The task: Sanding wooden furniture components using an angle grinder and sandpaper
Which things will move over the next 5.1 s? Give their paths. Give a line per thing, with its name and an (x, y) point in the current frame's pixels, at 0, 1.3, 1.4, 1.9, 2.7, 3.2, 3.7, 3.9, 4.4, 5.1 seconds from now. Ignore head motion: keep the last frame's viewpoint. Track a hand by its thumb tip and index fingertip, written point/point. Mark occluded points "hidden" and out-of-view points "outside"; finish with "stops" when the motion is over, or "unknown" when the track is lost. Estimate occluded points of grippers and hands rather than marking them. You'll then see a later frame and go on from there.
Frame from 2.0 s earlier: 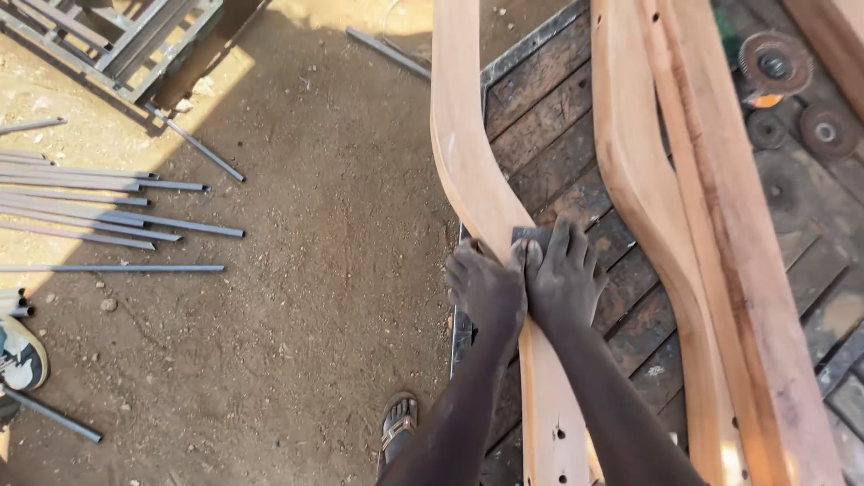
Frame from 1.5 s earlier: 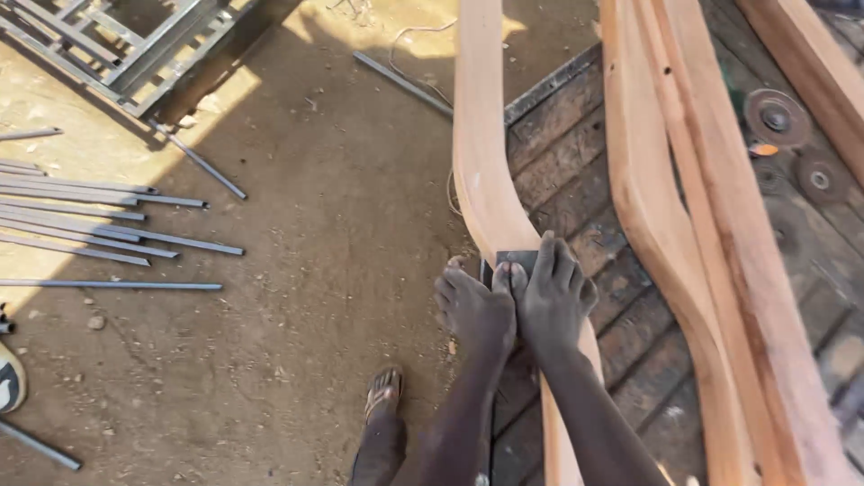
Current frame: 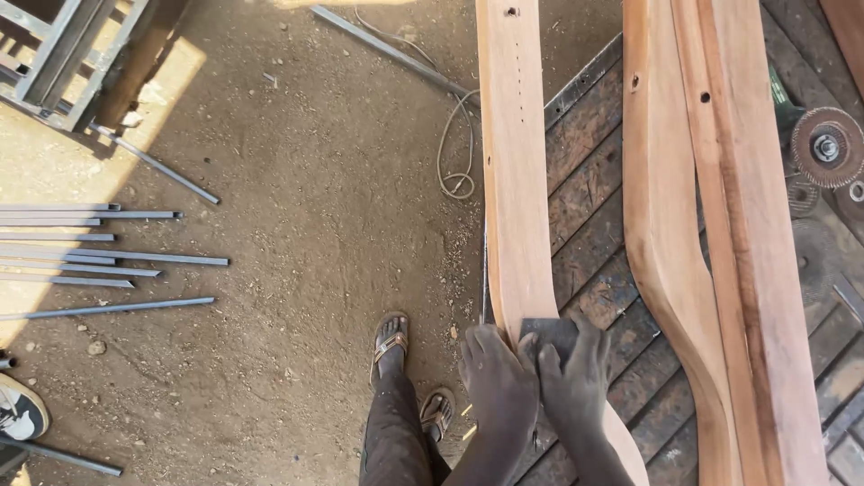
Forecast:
curved wooden piece with drilled holes: (543, 354) (543, 354) (543, 354) (543, 354) (543, 354) (543, 354) (543, 354) (543, 354) (530, 361) (531, 369)
dark folded sandpaper: (545, 339) (521, 275) (520, 272) (514, 258) (532, 325) (518, 132) (550, 335) (577, 413) (535, 300) (540, 312)
left hand: (524, 333)/(500, 341) (507, 271)/(471, 256) (511, 271)/(464, 252) (502, 260)/(456, 239) (520, 323)/(477, 299) (511, 126)/(453, 114) (542, 339)/(483, 315) (566, 398)/(494, 355) (462, 263)/(473, 264) (488, 327)/(481, 334)
right hand: (549, 352)/(573, 314) (523, 266)/(565, 237) (521, 265)/(565, 232) (515, 254)/(559, 220) (532, 319)/(568, 278) (528, 122)/(557, 81) (558, 327)/(589, 285) (586, 398)/(616, 355) (539, 268)/(559, 232) (534, 286)/(575, 245)

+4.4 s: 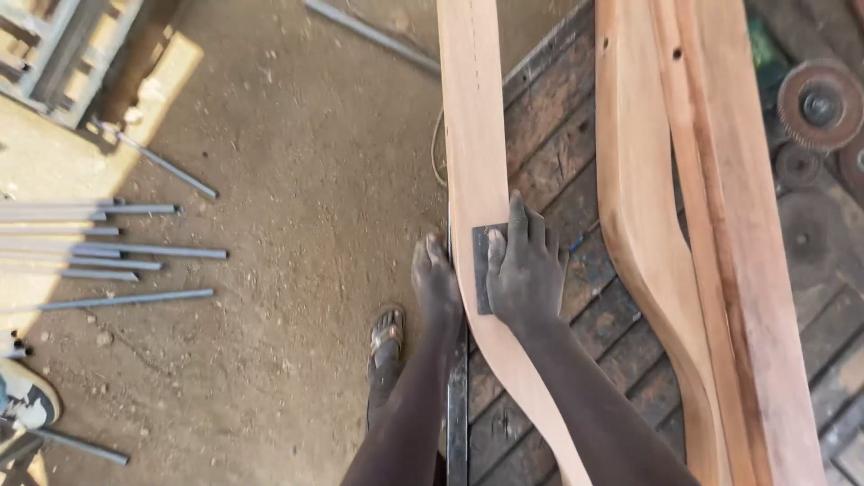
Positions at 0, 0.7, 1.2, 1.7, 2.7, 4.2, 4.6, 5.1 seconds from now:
curved wooden piece with drilled holes: (502, 337) (505, 347) (503, 332) (503, 328) (504, 329) (511, 338) (507, 333) (510, 309)
dark folded sandpaper: (491, 267) (496, 280) (502, 339) (552, 403) (502, 342) (537, 384) (502, 292) (517, 286)
left hand: (428, 236)/(443, 238) (453, 300)/(449, 309) (452, 298)/(445, 310) (447, 298)/(443, 309) (454, 304)/(443, 299) (454, 302)/(447, 303) (454, 302)/(442, 293) (462, 319)/(438, 287)
right hand: (495, 234)/(516, 196) (489, 252)/(532, 209) (489, 314)/(522, 270) (532, 387)/(574, 345) (500, 313)/(504, 299) (526, 372)/(529, 356) (492, 312)/(490, 305) (465, 273)/(457, 254)

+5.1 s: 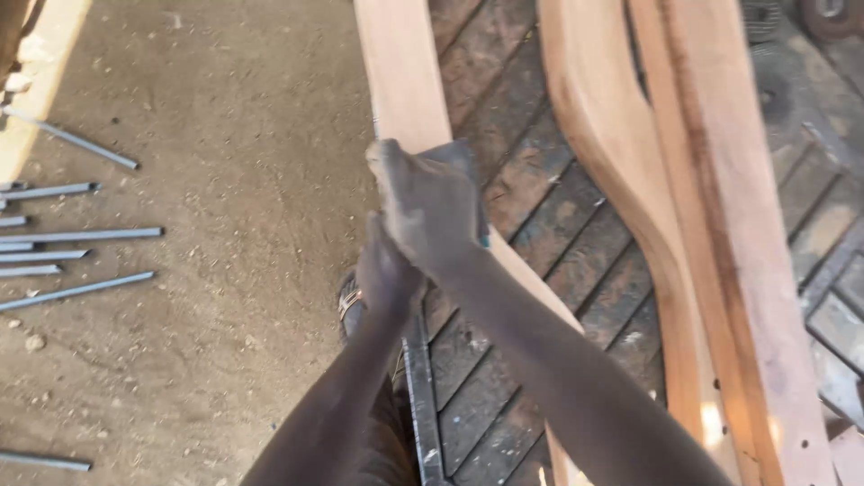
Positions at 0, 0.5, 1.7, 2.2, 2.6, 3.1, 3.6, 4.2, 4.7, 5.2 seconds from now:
curved wooden piece with drilled holes: (459, 223) (457, 248) (465, 251) (490, 339) (493, 334) (491, 355) (480, 347) (476, 313) (478, 321) (477, 309)
dark folded sandpaper: (452, 173) (542, 296) (505, 240) (532, 360) (523, 364) (446, 196) (451, 172) (450, 175) (450, 180) (447, 128)
left hand: (409, 245)/(379, 214) (385, 213)/(386, 232) (382, 217)/(388, 232) (378, 189)/(396, 201) (376, 113)/(379, 141) (381, 110)/(371, 138) (379, 110)/(371, 137) (371, 129)/(367, 137) (383, 114)/(377, 149) (384, 113)/(378, 146)
right hand: (389, 166)/(373, 139) (487, 263)/(485, 251) (402, 227)/(455, 143) (532, 335)/(526, 303) (540, 335)/(547, 303) (455, 153)/(477, 123) (422, 154)/(425, 165) (424, 173)/(432, 186) (416, 146)/(435, 141) (408, 98)/(439, 111)

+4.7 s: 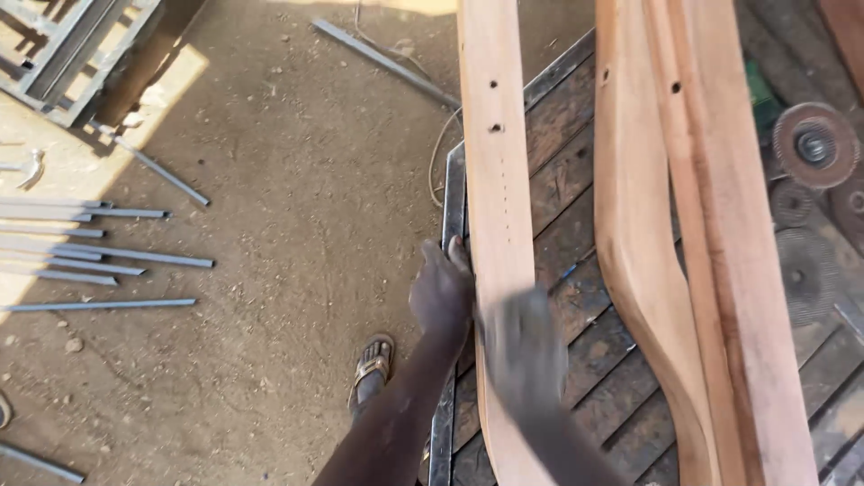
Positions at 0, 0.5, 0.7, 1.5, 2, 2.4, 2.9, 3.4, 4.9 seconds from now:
curved wooden piece with drilled holes: (520, 459) (520, 446) (514, 420) (511, 417) (507, 364) (499, 337) (489, 309) (483, 328) (488, 245)
dark folded sandpaper: (513, 321) (516, 272) (517, 288) (505, 137) (498, 94) (514, 208) (506, 245) (506, 282) (502, 159)
left hand: (459, 240)/(445, 262) (459, 237)/(446, 259) (456, 238)/(432, 240) (454, 238)/(433, 242) (465, 144)/(460, 167) (458, 164)/(451, 186) (456, 150)/(459, 174) (442, 148)/(460, 164) (453, 148)/(462, 175)
right hand: (488, 287)/(505, 285) (487, 242)/(510, 255) (488, 273)/(515, 274) (506, 107)/(509, 117) (501, 51)/(510, 62) (509, 178)/(514, 185) (480, 245)/(491, 257) (491, 276)/(493, 283) (482, 150)/(488, 151)

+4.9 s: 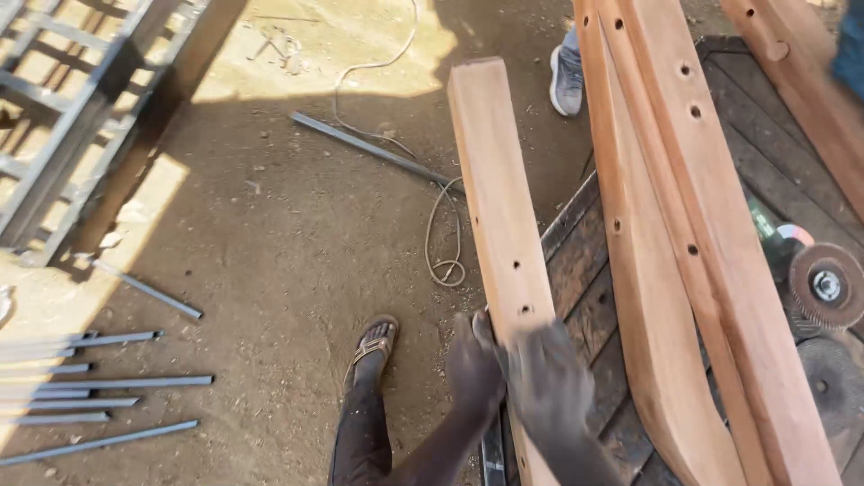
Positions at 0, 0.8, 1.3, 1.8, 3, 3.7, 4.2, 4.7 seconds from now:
curved wooden piece with drilled holes: (533, 439) (542, 397) outside outside outside outside outside outside
dark folded sandpaper: (537, 354) (492, 132) (573, 370) outside outside outside outside outside
left hand: (474, 317)/(485, 336) (486, 324)/(487, 323) (410, 417)/(418, 407) (447, 305)/(451, 307) outside outside outside outside
right hand: (515, 345)/(521, 342) (475, 116)/(482, 124) (561, 339)/(557, 345) outside outside outside outside outside

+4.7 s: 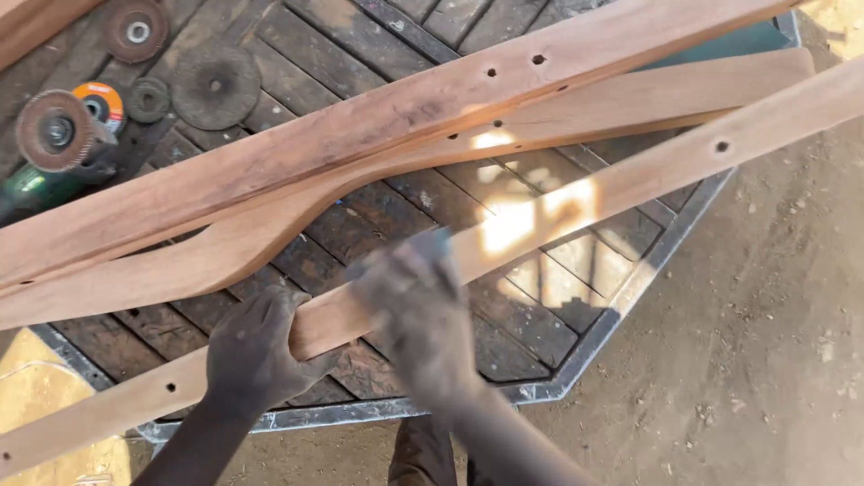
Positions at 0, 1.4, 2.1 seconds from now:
curved wooden piece with drilled holes: (344, 317) (366, 301) (365, 334)
dark folded sandpaper: (405, 267) outside (596, 472)
left hand: (331, 340)/(297, 305) (361, 341)/(341, 297) (334, 374)/(317, 323)
right hand: (415, 303)/(377, 282) outside (595, 433)/(607, 434)

